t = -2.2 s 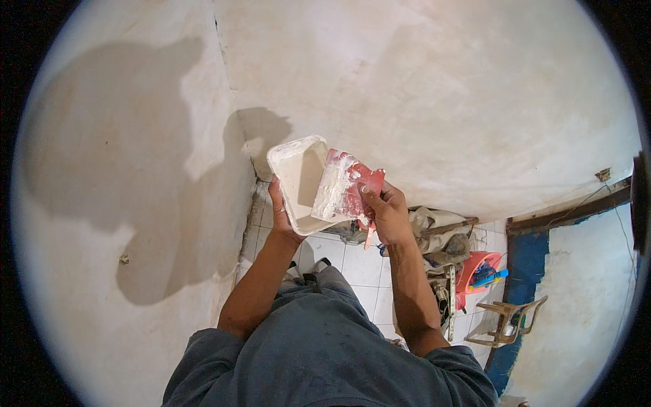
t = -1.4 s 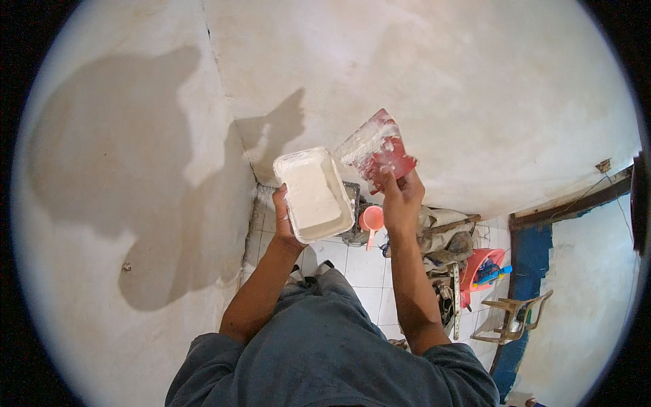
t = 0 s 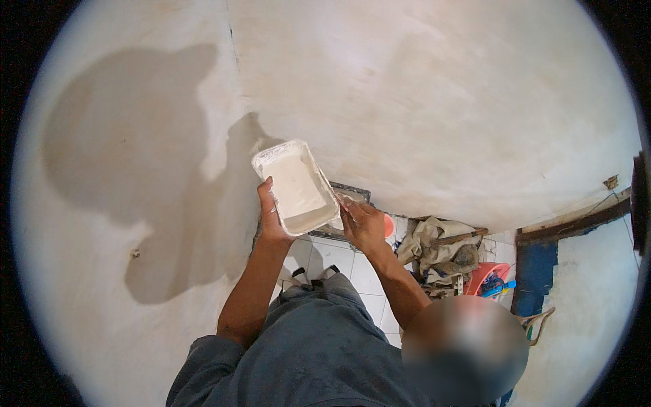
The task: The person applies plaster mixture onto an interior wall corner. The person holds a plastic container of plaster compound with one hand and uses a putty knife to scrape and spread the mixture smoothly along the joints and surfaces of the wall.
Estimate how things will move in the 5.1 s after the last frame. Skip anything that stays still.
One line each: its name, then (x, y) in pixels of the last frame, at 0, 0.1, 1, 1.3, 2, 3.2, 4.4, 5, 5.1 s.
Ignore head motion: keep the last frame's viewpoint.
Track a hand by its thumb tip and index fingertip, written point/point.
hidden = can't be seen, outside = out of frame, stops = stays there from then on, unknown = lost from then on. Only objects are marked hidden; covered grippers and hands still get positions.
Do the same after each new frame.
white plastic plaster container: (296, 187) (293, 187) (297, 161) (304, 162) (308, 158) (318, 161) hidden (314, 170) (314, 170)
red putty knife: (339, 203) (337, 204) (342, 120) (326, 120) (327, 133) (321, 148) (316, 154) (314, 157) (323, 153)
left hand: (267, 177)/(299, 166) (263, 178)/(291, 166) (259, 153)/(292, 136) (273, 146)/(308, 133) (280, 145)/(310, 131) (278, 149)/(322, 128) unknown
right hand: (343, 214)/(343, 198) (342, 206)/(343, 198) (364, 109)/(345, 92) (338, 110)/(332, 98) (336, 130)/(334, 113) (332, 149)/(330, 125) (324, 158)/(334, 134) (324, 160)/(330, 138) (335, 152)/(341, 132)

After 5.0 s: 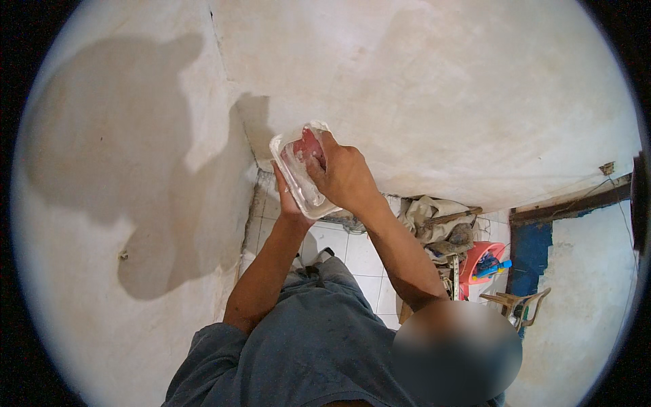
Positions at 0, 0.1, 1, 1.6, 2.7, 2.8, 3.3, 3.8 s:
red putty knife: (304, 159) (313, 154) (305, 151) (329, 150) (308, 161) (323, 155) (338, 150) (328, 142)
right hand: (314, 162)/(319, 138) (326, 153)/(331, 131) (311, 155)/(319, 134) (342, 146)/(348, 125) (321, 160)/(327, 137) (323, 161)/(329, 137) (343, 153)/(349, 129) (334, 155)/(337, 126)

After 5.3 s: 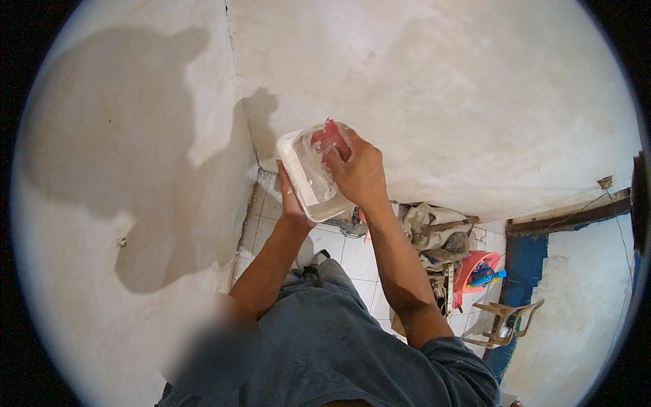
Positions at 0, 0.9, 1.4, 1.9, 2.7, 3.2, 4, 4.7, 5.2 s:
red putty knife: (322, 154) (312, 155) (311, 157) (308, 161) (318, 157) (311, 159) (338, 153) stops
right hand: (329, 149)/(336, 126) (321, 159)/(326, 137) (322, 162)/(327, 137) (319, 162)/(325, 140) (322, 160)/(329, 138) (323, 162)/(330, 143) (345, 154)/(351, 135) (342, 154)/(347, 136) (336, 156)/(341, 135)

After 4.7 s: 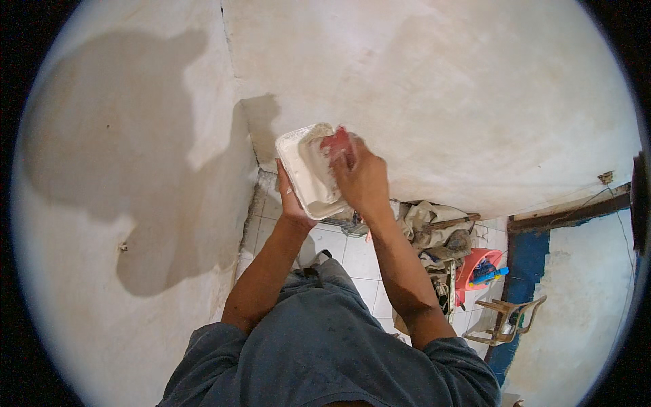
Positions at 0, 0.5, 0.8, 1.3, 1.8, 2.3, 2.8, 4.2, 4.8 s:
white plastic plaster container: (314, 172) (313, 173) (313, 175) (313, 173) (302, 166) (300, 165) (305, 169) (307, 171) (328, 169)
red putty knife: (335, 152) (339, 152) (335, 148) (323, 133) (325, 134) (328, 145) (313, 152) (337, 154) (337, 145)
left hand: (281, 158)/(317, 141) (274, 162)/(314, 143) (278, 163)/(312, 145) (275, 161)/(309, 143) (262, 159)/(296, 136) (262, 156)/(298, 136) (268, 159)/(308, 139) (267, 165)/(302, 147) (295, 156)/(329, 136)
right hand: (346, 152)/(350, 134) (339, 154)/(344, 133) (341, 150)/(347, 130) (335, 144)/(333, 119) (335, 141)/(336, 119) (340, 142)/(339, 130) (323, 152)/(325, 137) (348, 151)/(348, 138) (346, 150)/(349, 132)

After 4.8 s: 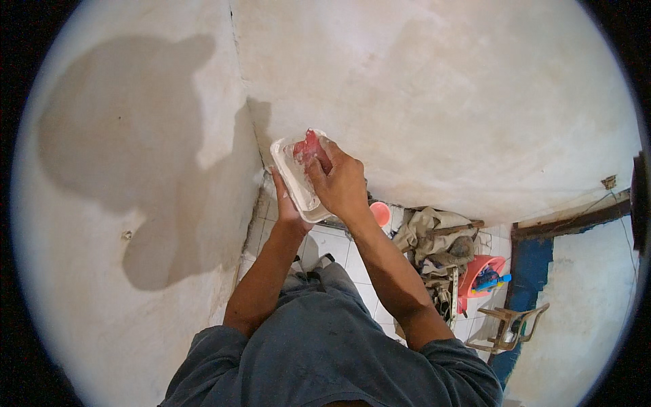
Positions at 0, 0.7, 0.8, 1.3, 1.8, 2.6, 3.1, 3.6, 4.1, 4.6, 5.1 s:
white plastic plaster container: (304, 177) (291, 185) (285, 188) (274, 190) (240, 200) (251, 204) (242, 210) (250, 217) (257, 211) stops
red putty knife: (306, 156) (291, 167) (290, 167) (304, 178) (288, 142) (240, 4) (264, 99) (230, 118) outside (253, 72) (275, 111)
left hand: (273, 166)/(306, 146) (258, 174)/(293, 154) (252, 177)/(288, 156) (237, 182)/(273, 160) (209, 199)/(231, 179) (220, 201)/(245, 182) (212, 206)/(237, 186) (217, 215)/(243, 195) (226, 207)/(252, 189) stops
right hand: (314, 160)/(318, 143) (300, 170)/(304, 153) (302, 171)/(307, 153) (317, 182)/(322, 175) (301, 148)/(300, 142) (263, 4)/(255, 4) (275, 89)/(267, 88) (236, 106)/(239, 107) outside (246, 92)/(240, 74) (267, 127)/(261, 125)

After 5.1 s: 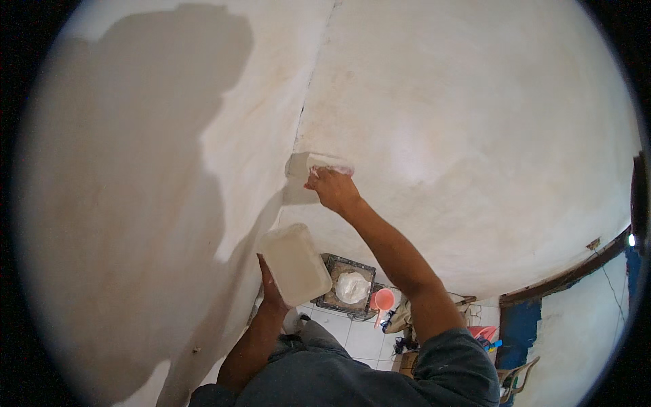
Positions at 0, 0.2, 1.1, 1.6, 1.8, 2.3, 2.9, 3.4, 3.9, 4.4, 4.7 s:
white plastic plaster container: (295, 265) (296, 262) (316, 249) (308, 255) (298, 261) (284, 280) (286, 292) (285, 287) (285, 304) (281, 311) (281, 310)
red putty knife: (329, 168) (339, 176) (324, 236) (334, 236) (334, 230) (302, 232) (304, 233) (307, 221) (305, 217) (303, 242) (297, 203)
left hand: (259, 253)/(293, 239) (258, 252)/(292, 236) (284, 238)/(319, 225) (279, 244)/(308, 231) (269, 252)/(294, 239) (253, 276)/(272, 262) (251, 293)/(269, 277) (255, 286)/(275, 272) (258, 300)/(280, 289) (255, 312)/(271, 301) (256, 311)/(271, 300)
right hand: (317, 182)/(308, 178) (342, 181)/(339, 178) (336, 224)/(330, 229) (350, 223)/(341, 223) (349, 221)/(339, 218) (305, 236)/(302, 232) (308, 230)/(303, 230) (310, 220)/(307, 217) (306, 218)/(306, 215) (305, 246)/(308, 245) (302, 199)/(302, 196)

